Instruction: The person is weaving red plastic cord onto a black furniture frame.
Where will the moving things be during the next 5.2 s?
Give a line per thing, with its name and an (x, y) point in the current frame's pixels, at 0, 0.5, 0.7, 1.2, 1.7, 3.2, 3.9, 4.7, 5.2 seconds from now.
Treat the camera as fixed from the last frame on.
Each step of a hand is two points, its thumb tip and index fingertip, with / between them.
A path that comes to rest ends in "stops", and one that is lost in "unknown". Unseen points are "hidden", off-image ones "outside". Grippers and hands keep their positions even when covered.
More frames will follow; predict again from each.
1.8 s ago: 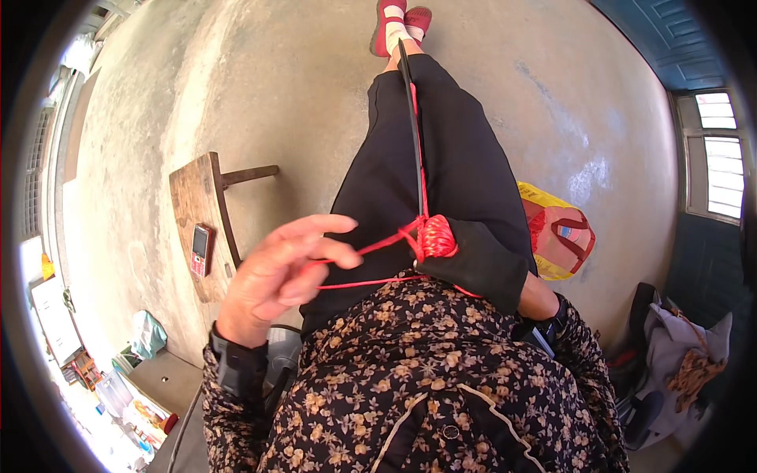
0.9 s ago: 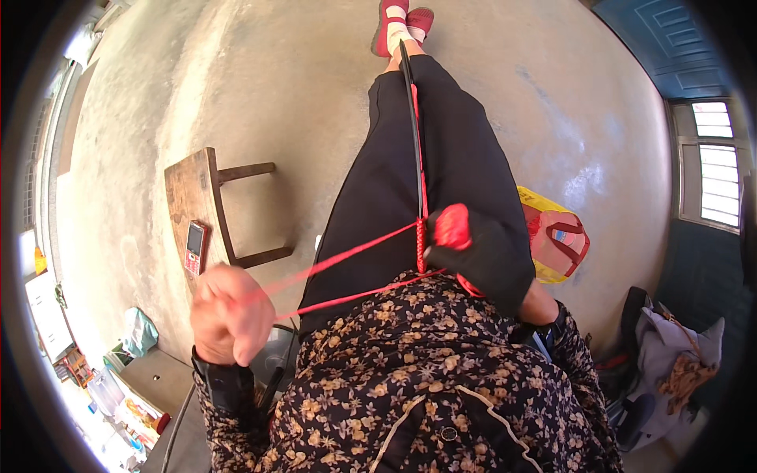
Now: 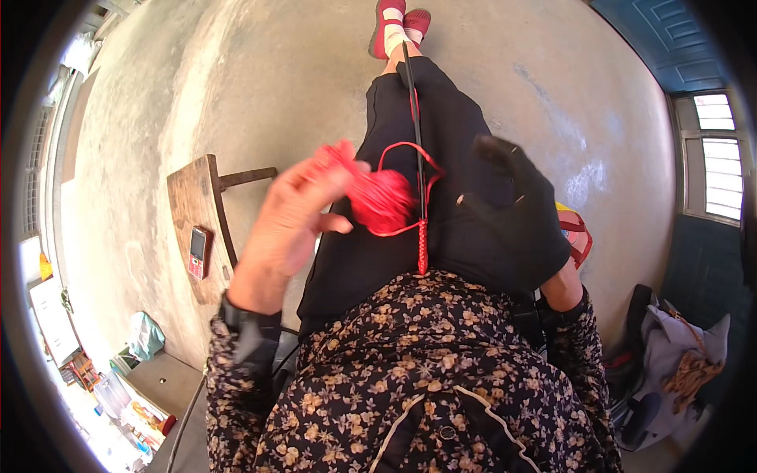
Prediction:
bundle of red plastic cord: (364, 192) (216, 178) (371, 228) (325, 173) (419, 222) (448, 238) (506, 244) (426, 237) (418, 254)
black metal furniture frame: (419, 160) (419, 160) (419, 160) (419, 160) (419, 160) (419, 160) (419, 160) (408, 150) (402, 147)
left hand: (343, 166)/(350, 155) (165, 131)/(183, 105) (393, 236)/(380, 202) (340, 178)/(338, 152) (407, 222)/(409, 172) (292, 189)/(309, 188) (260, 170)/(316, 178) (280, 274)/(301, 259) (359, 174)/(380, 180)
right hand: (460, 201)/(481, 147) (527, 248)/(507, 248) (555, 329)/(530, 336) (529, 187)/(524, 161) (440, 233)/(448, 207) (415, 222)/(415, 198) (486, 245)/(481, 206) (406, 262)/(413, 209) (404, 261)/(403, 228)

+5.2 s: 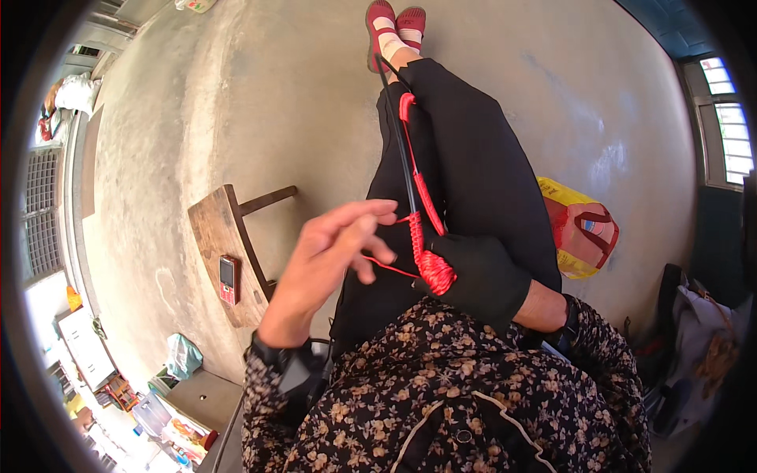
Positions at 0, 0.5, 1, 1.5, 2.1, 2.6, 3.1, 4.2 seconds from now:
bundle of red plastic cord: (436, 272) (433, 282) (436, 271) (432, 281) (639, 192) (460, 220) (324, 205) (337, 206)
left hand: (368, 206)/(391, 205) (407, 217)/(418, 229) (405, 214)/(418, 224) (404, 214)/(420, 233) (392, 274)/(398, 298) (416, 242)/(424, 214) (283, 188)/(309, 173) (353, 210)/(343, 181)
right hand: (423, 280)/(419, 248) (426, 279)/(417, 253) (428, 285)/(422, 250) (429, 280)/(417, 246) (638, 115)/(615, 88) (479, 231)/(480, 208) (458, 209)/(467, 147) (522, 177)/(521, 151)

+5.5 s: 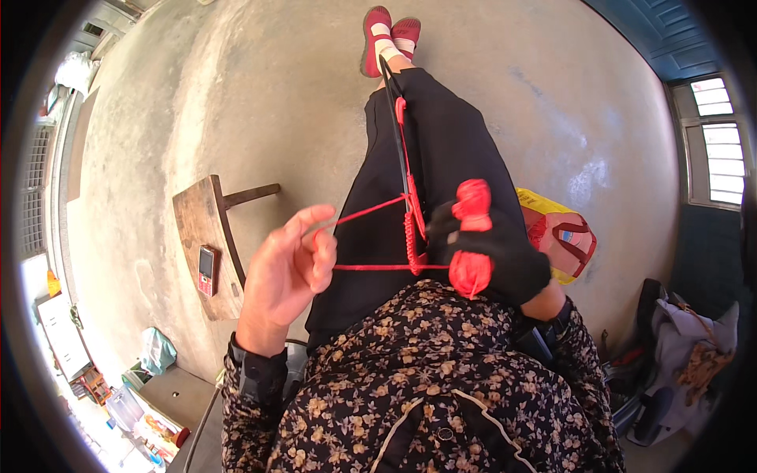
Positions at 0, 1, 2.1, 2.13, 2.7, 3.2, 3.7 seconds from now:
bundle of red plastic cord: (472, 239) (450, 225) (279, 211) (296, 208) (353, 203) (410, 222) (529, 205)
left hand: (289, 219)/(326, 215) (392, 230)/(405, 213) (272, 178)/(278, 168) (293, 180)/(298, 170) (359, 203)/(351, 166) (393, 232)/(394, 166) (424, 243)/(439, 190)
right hand: (454, 255)/(441, 224) (462, 233)/(462, 208) (500, 206)/(468, 202) (502, 220)/(471, 218) (509, 165)/(503, 155) (431, 237)/(423, 207) (586, 153)/(566, 147)

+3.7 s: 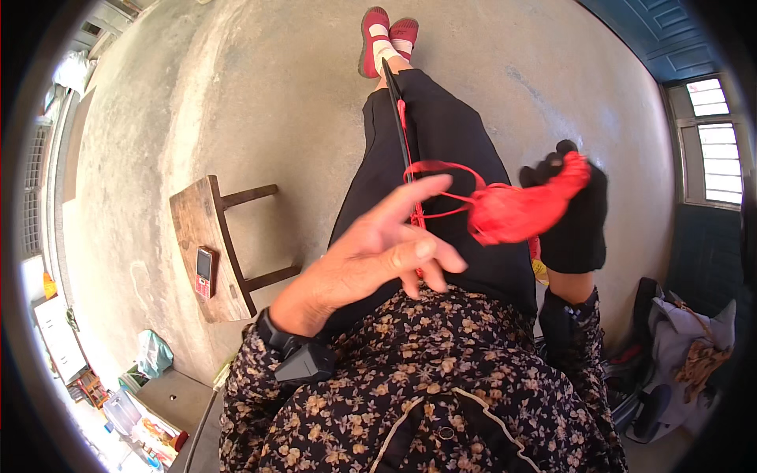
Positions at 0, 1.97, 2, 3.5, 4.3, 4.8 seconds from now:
bundle of red plastic cord: (530, 205) (323, 191) (309, 192) (419, 234) (551, 227) (435, 249)
left hand: (431, 241)/(443, 190) (290, 169)/(307, 153) (249, 158)/(277, 138) (389, 238)/(391, 209) (302, 164)/(366, 152) (326, 279)/(331, 275)
right hand: (585, 154)/(566, 148) (443, 187)/(453, 141) (443, 178)/(454, 129) (429, 240)/(437, 223) (525, 191)/(499, 180) (404, 265)/(401, 256)

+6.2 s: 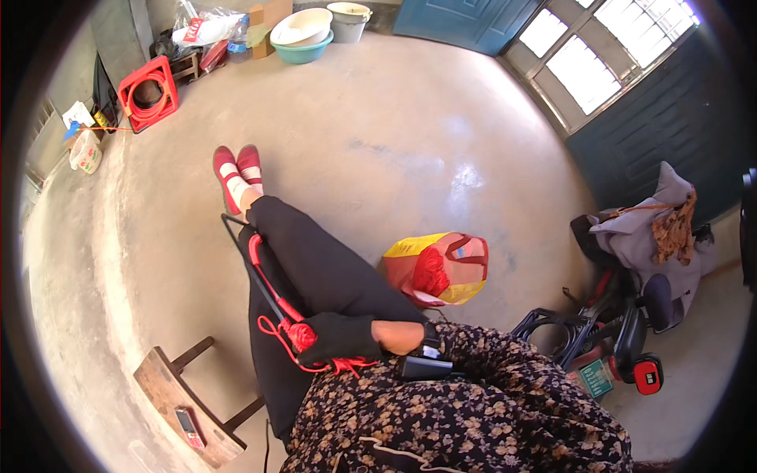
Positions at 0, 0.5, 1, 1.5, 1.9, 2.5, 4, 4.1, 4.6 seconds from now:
bundle of red plastic cord: (307, 341) (316, 339) (309, 346) (315, 340) (322, 344) (337, 343) (355, 304) (365, 292) (449, 197)
black metal furniture frame: (265, 287) (271, 295) (267, 295) (271, 291) (272, 290) (289, 287) (276, 284) stops
right hand: (300, 364)/(299, 350) (310, 368)/(304, 349) (307, 373)/(298, 344) (309, 367)/(299, 345) (312, 363)/(303, 343) (331, 359)/(314, 337) (340, 305)/(326, 293) (347, 283)/(332, 278) (433, 168)/(423, 164)

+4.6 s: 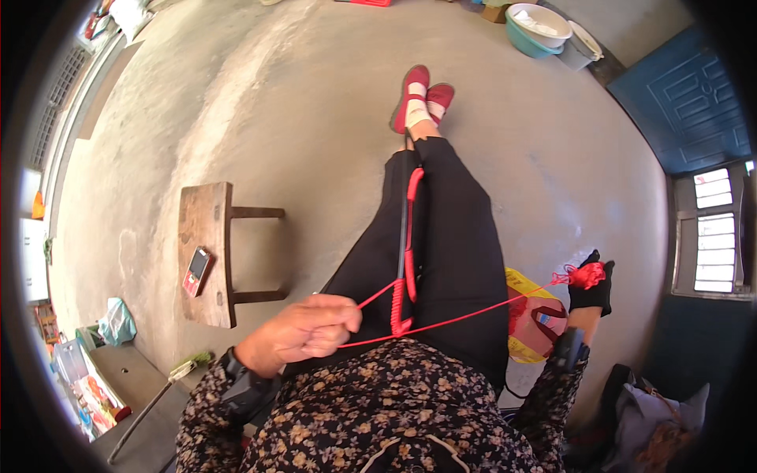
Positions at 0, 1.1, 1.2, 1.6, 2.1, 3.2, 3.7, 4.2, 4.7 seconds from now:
bundle of red plastic cord: (584, 276) (363, 259) (319, 229) (83, 257) (386, 289) (375, 277) (413, 293) (537, 313) (435, 325)
left hand: (348, 310)/(351, 328) (349, 236)/(364, 231) (280, 201)/(318, 201) (44, 235)/(54, 200) (407, 305)/(396, 281) (392, 267)/(383, 240) (391, 298)/(396, 274) (433, 263)/(471, 254) (259, 301)/(284, 300)
right hand: (594, 243)/(587, 230) (436, 283)/(450, 237) (439, 275)/(462, 220) (437, 267)/(411, 265) (516, 355)/(472, 359) (529, 303)/(522, 297) (423, 302)/(423, 272) (595, 270)/(554, 258) (411, 318)/(401, 303)

